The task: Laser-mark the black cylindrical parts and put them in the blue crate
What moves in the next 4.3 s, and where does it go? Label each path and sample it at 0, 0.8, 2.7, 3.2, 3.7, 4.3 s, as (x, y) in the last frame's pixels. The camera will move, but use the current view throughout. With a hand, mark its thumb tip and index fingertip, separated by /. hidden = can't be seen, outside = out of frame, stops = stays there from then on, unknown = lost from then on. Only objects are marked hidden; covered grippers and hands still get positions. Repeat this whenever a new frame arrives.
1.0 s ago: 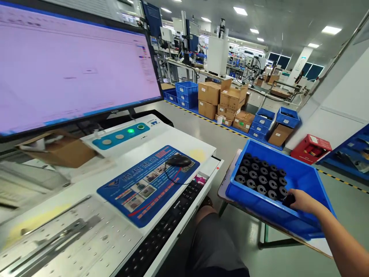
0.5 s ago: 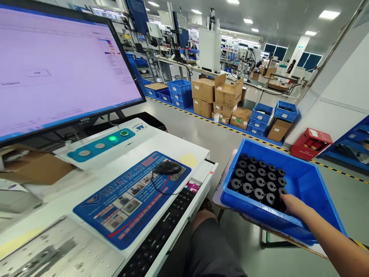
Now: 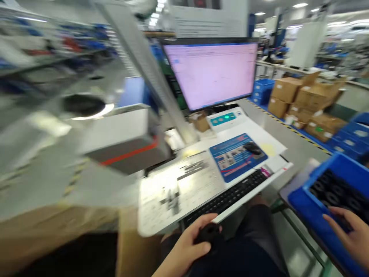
black cylindrical part: (210, 235) outside (182, 187) stops
black cylindrical part: hidden hidden hidden (93, 268) outside outside
left hand: (205, 256)/(213, 221) outside/(170, 267) unknown

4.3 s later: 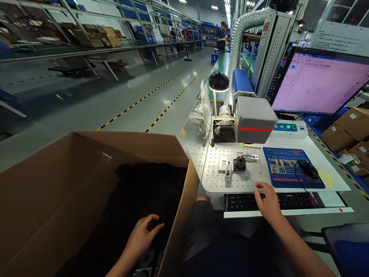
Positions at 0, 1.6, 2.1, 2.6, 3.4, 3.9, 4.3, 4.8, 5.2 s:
black cylindrical part: (240, 163) outside hidden hidden hidden hidden hidden hidden hidden
black cylindrical part: (155, 227) hidden hidden (296, 254) (246, 177) (239, 163) stops
black cylindrical part: hidden hidden hidden (284, 272) (190, 225) (185, 220) (185, 221) stops
right hand: (255, 190)/(256, 185) outside unknown

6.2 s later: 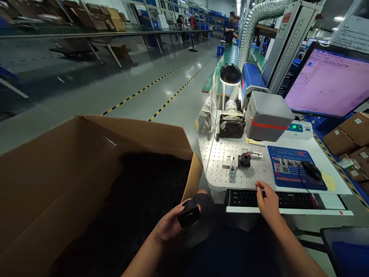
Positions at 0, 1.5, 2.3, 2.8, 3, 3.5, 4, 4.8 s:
black cylindrical part: (244, 160) outside hidden hidden hidden hidden hidden hidden
black cylindrical part: (189, 213) hidden hidden (248, 231) (227, 250) (251, 176) (243, 161) (243, 162)
black cylindrical part: hidden hidden hidden hidden hidden hidden (158, 160) (151, 197)
right hand: (259, 189)/(256, 182) outside unknown

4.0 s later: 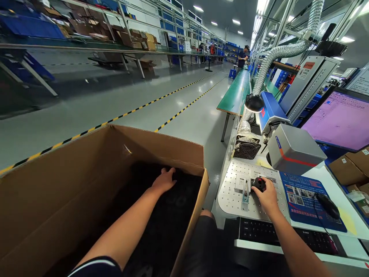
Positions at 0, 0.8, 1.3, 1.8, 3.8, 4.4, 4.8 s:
black cylindrical part: (259, 185) (258, 186) (260, 185) (260, 185) hidden outside hidden
black cylindrical part: (171, 174) (165, 216) (189, 240) (223, 274) hidden hidden outside
black cylindrical part: hidden (151, 223) (175, 244) (207, 274) hidden hidden outside
left hand: (176, 181)/(175, 173) (162, 222)/(154, 221) unknown
right hand: (255, 186)/(261, 178) (258, 192)/(260, 191) (275, 200)/(276, 194) (283, 250)/(275, 234) unknown

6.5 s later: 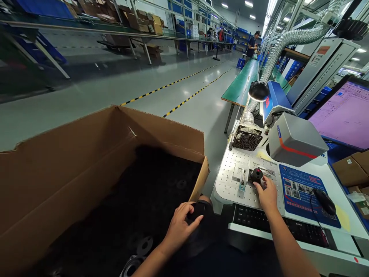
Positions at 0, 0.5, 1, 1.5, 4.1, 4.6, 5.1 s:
black cylindrical part: (256, 176) (254, 176) (256, 174) (256, 174) outside hidden hidden
black cylindrical part: (197, 212) (196, 212) (197, 213) (198, 211) hidden (272, 262) (259, 254)
right hand: (255, 181)/(261, 175) (254, 181)/(256, 179) (274, 218)/(273, 208) (270, 230)/(267, 219) outside unknown

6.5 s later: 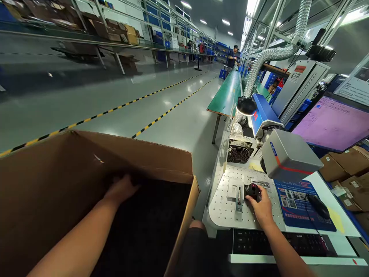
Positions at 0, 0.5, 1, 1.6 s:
black cylindrical part: hidden hidden (133, 215) (157, 263)
right hand: (249, 195)/(256, 187) (251, 199)/(258, 190) (252, 199)/(258, 189) (279, 263)/(271, 248)

